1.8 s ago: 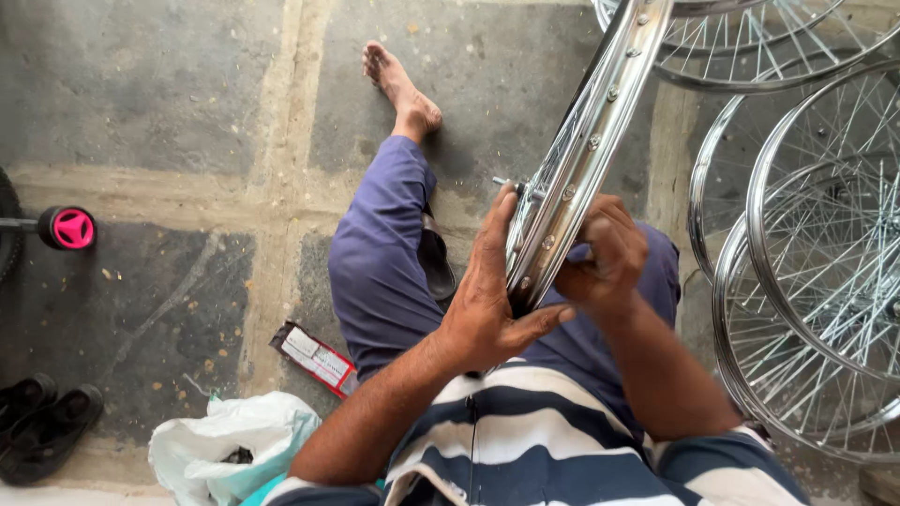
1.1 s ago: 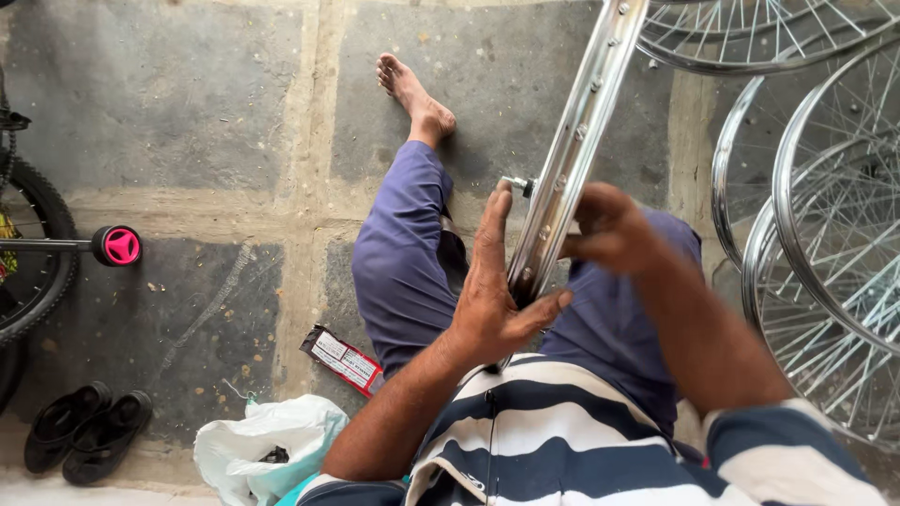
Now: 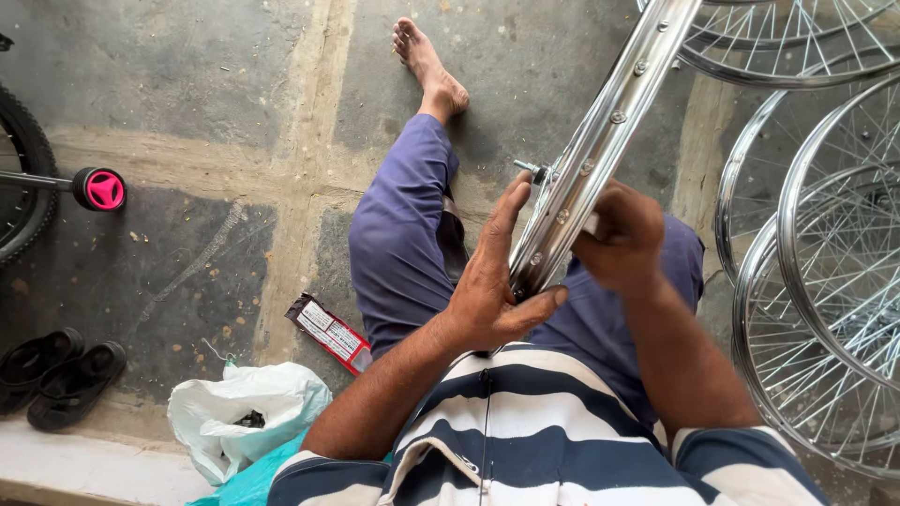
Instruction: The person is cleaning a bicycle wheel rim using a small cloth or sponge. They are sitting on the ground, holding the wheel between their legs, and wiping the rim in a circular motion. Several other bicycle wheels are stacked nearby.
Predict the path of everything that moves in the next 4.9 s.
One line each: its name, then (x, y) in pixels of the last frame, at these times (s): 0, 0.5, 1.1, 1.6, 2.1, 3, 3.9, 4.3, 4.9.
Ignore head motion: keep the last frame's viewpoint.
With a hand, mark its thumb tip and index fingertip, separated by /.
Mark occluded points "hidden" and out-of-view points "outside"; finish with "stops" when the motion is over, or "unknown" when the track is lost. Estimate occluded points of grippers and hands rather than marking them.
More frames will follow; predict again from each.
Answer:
chrome spoked bicycle wheel: (585, 157) (596, 153) (563, 169) (558, 171) (609, 138) (604, 139) (586, 153) (597, 128) (586, 148)
small metal spoke key: (591, 224) hidden hidden hidden (598, 219) (601, 231) (612, 180) (603, 180) (592, 180)
left hand: (559, 294)/(520, 189) (573, 311)/(537, 197) (547, 297)/(504, 197) (546, 300)/(499, 197) (578, 301)/(540, 189) (583, 304)/(546, 192) (560, 251)/(546, 129) (548, 274)/(524, 169) (554, 276)/(540, 174)
right hand: (552, 214)/(563, 198) (570, 247)/(556, 206) (507, 223)/(507, 188) (516, 242)/(527, 225) (568, 211)/(591, 190) (565, 230)/(591, 202) (585, 202)/(614, 166) (585, 187)/(581, 155) (590, 197)/(579, 165)

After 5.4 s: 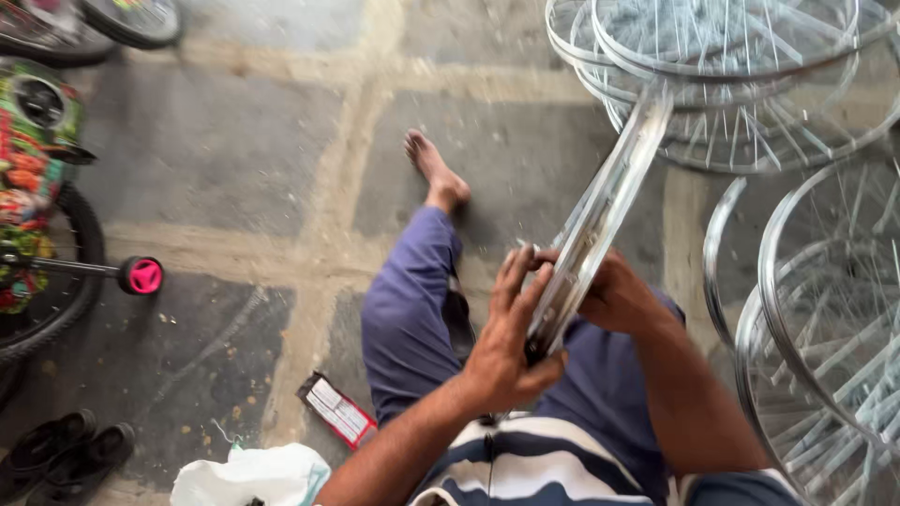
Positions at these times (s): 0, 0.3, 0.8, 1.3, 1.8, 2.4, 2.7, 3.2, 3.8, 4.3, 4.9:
chrome spoked bicycle wheel: (584, 239) (588, 229) (588, 229) (581, 236) (553, 239) (561, 255) (555, 252) (561, 254) (572, 253) (588, 251) (580, 260)
small metal spoke key: (587, 277) (590, 282) (595, 291) (587, 282) (572, 259) (573, 272) (574, 281) (576, 297) (585, 308) (593, 318) (591, 321)
left hand: (556, 361)/(542, 273) (564, 361)/(541, 272) (567, 364)/(540, 270) (561, 361)/(527, 267) (568, 275)/(545, 165) (531, 315)/(525, 255) (527, 281)/(550, 274) (529, 283)/(555, 277) (531, 304)/(546, 285) (541, 308)/(569, 292) (532, 314)/(557, 299)
right hand: (557, 293)/(551, 264) (559, 297)/(554, 264) (569, 285)/(583, 268) (560, 283)/(563, 255) (589, 269)/(584, 253) (554, 290)/(556, 264) (551, 305)/(550, 279) (545, 287)/(560, 269) (555, 327)/(558, 287) (548, 311)/(566, 277) (551, 325)/(565, 294)

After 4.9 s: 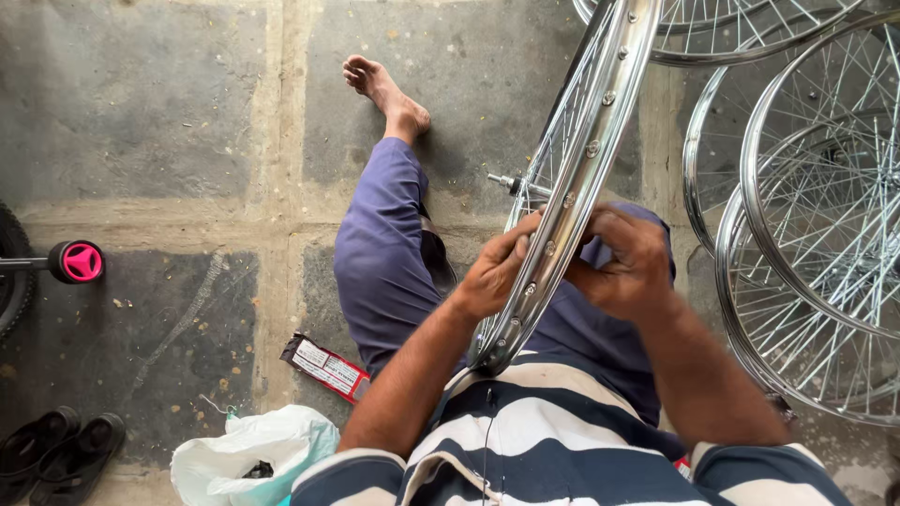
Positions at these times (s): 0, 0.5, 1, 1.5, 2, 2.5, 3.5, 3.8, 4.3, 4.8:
chrome spoked bicycle wheel: (571, 180) (578, 173) (581, 172) (535, 183) (535, 165) (532, 168) (560, 136) (558, 137) (561, 145) (559, 149)
small metal spoke key: (588, 250) (586, 252) hidden hidden hidden (548, 201) hidden hidden hidden hidden
left hand: (520, 246)/(547, 226) (529, 235)/(560, 226) (531, 224)/(555, 206) (544, 247)/(509, 135) (528, 268)/(487, 167) (538, 277)/(495, 175) (560, 286)/(519, 177) (562, 290)/(515, 179) (561, 294)/(514, 185) (542, 306)/(504, 221)
right hand: (543, 258)/(558, 223) (533, 231)/(562, 220) (537, 240)/(549, 203) (554, 225)/(540, 204) (539, 191)/(531, 163) (548, 212)/(546, 179) (543, 198)/(551, 164) (553, 231)/(571, 180) (533, 234)/(556, 193) (576, 170)/(573, 146)

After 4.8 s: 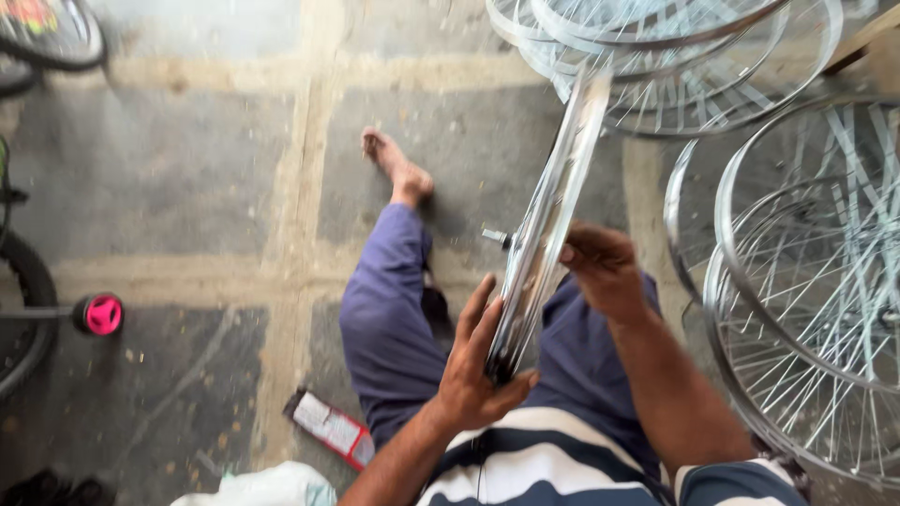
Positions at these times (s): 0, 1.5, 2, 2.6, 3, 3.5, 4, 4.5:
chrome spoked bicycle wheel: (544, 232) (546, 238) (558, 245) (546, 246) (538, 233) stops
small metal spoke key: hidden hidden hidden (576, 257) (553, 266) (554, 268) (557, 268) (566, 259)
left hand: (535, 375)/(497, 295) (523, 262)/(537, 245) (535, 263)/(559, 276) (561, 293)/(532, 191) (520, 348)/(499, 259) (532, 351)/(492, 259) (525, 355)/(500, 266) (524, 354)/(499, 268)
right hand: (562, 248)/(558, 228) (553, 280)/(543, 240) (559, 299)/(547, 248) (566, 265)/(588, 235) (549, 252)/(537, 233) (520, 267)/(537, 256) (533, 251)/(554, 226) (526, 284)/(509, 258)

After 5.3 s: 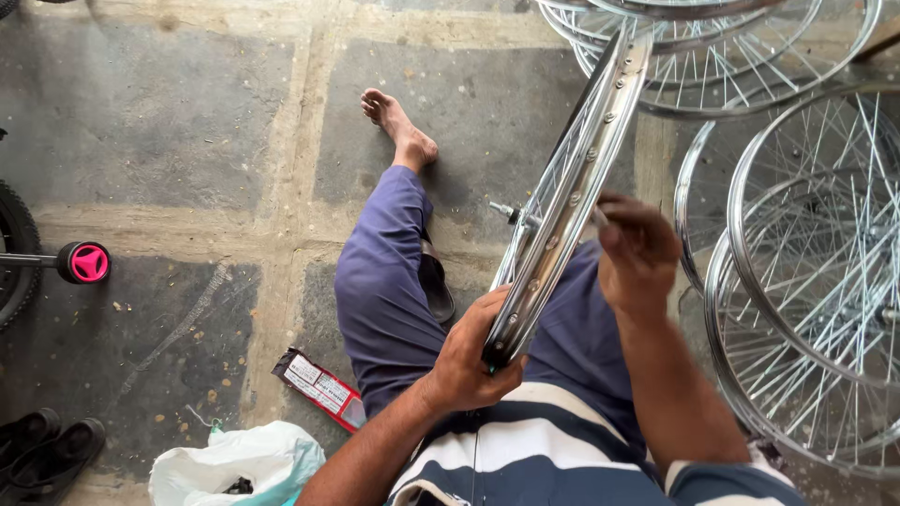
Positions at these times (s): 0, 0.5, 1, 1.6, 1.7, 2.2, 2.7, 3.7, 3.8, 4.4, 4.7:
chrome spoked bicycle wheel: (565, 200) (564, 202) (572, 205) (582, 199) (577, 199) (577, 197) (573, 201) (560, 212) (541, 206) (549, 189) (563, 186)
small metal spoke key: (599, 218) (595, 229) (592, 242) hidden hidden hidden hidden (573, 248) stops
left hand: (520, 355)/(518, 301) (526, 364)/(516, 316) (503, 250)/(525, 237) (544, 240)/(565, 240) (540, 231)/(570, 220) (537, 236)/(563, 227) (533, 254)/(554, 263) (514, 171)/(528, 142) (584, 215)/(543, 115) (535, 300)/(500, 198) (543, 304)/(520, 203)
right hand: (608, 238)/(613, 217) (593, 225)/(590, 203) (552, 230)/(582, 227) (559, 226)/(584, 209) (558, 249)/(571, 205) (555, 249)/(567, 219) (543, 245)/(568, 234) (560, 250)/(562, 239) (552, 237)/(552, 223) (555, 229)/(542, 198) (533, 220)/(564, 226)

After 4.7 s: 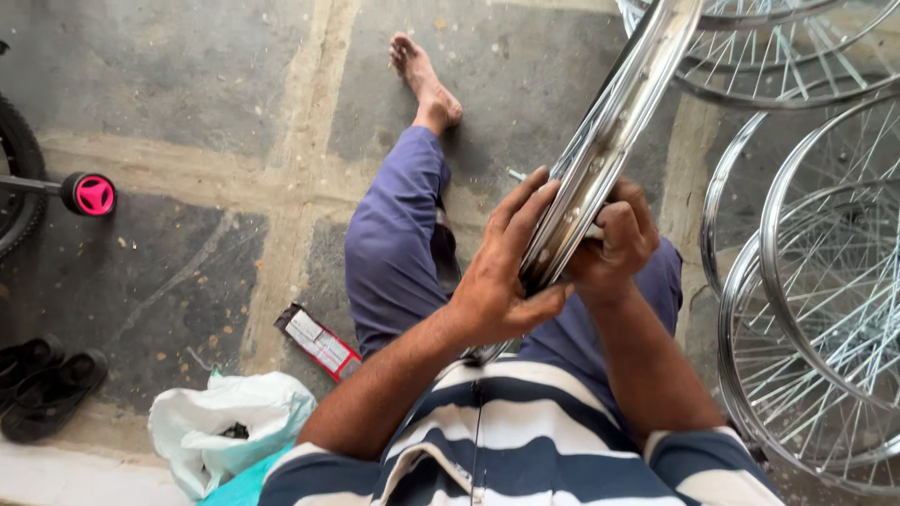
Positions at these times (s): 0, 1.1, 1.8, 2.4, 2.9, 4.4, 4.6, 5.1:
chrome spoked bicycle wheel: (593, 166) (555, 186) (587, 168) (603, 183) (580, 187) (617, 186) stops
left hand: (559, 289)/(547, 180) (527, 279)/(510, 171) (545, 307)/(542, 198) (535, 333)/(533, 254) (555, 210)/(581, 206) (571, 220)/(601, 215) (577, 220)/(611, 214) (572, 220)/(599, 215)
right hand: (556, 201)/(589, 209) (525, 240)/(513, 208) (608, 227)/(612, 209) (601, 226)/(600, 176) (589, 215)/(600, 204) (580, 214)/(612, 204) (596, 228)/(609, 190) (592, 212)/(619, 212)

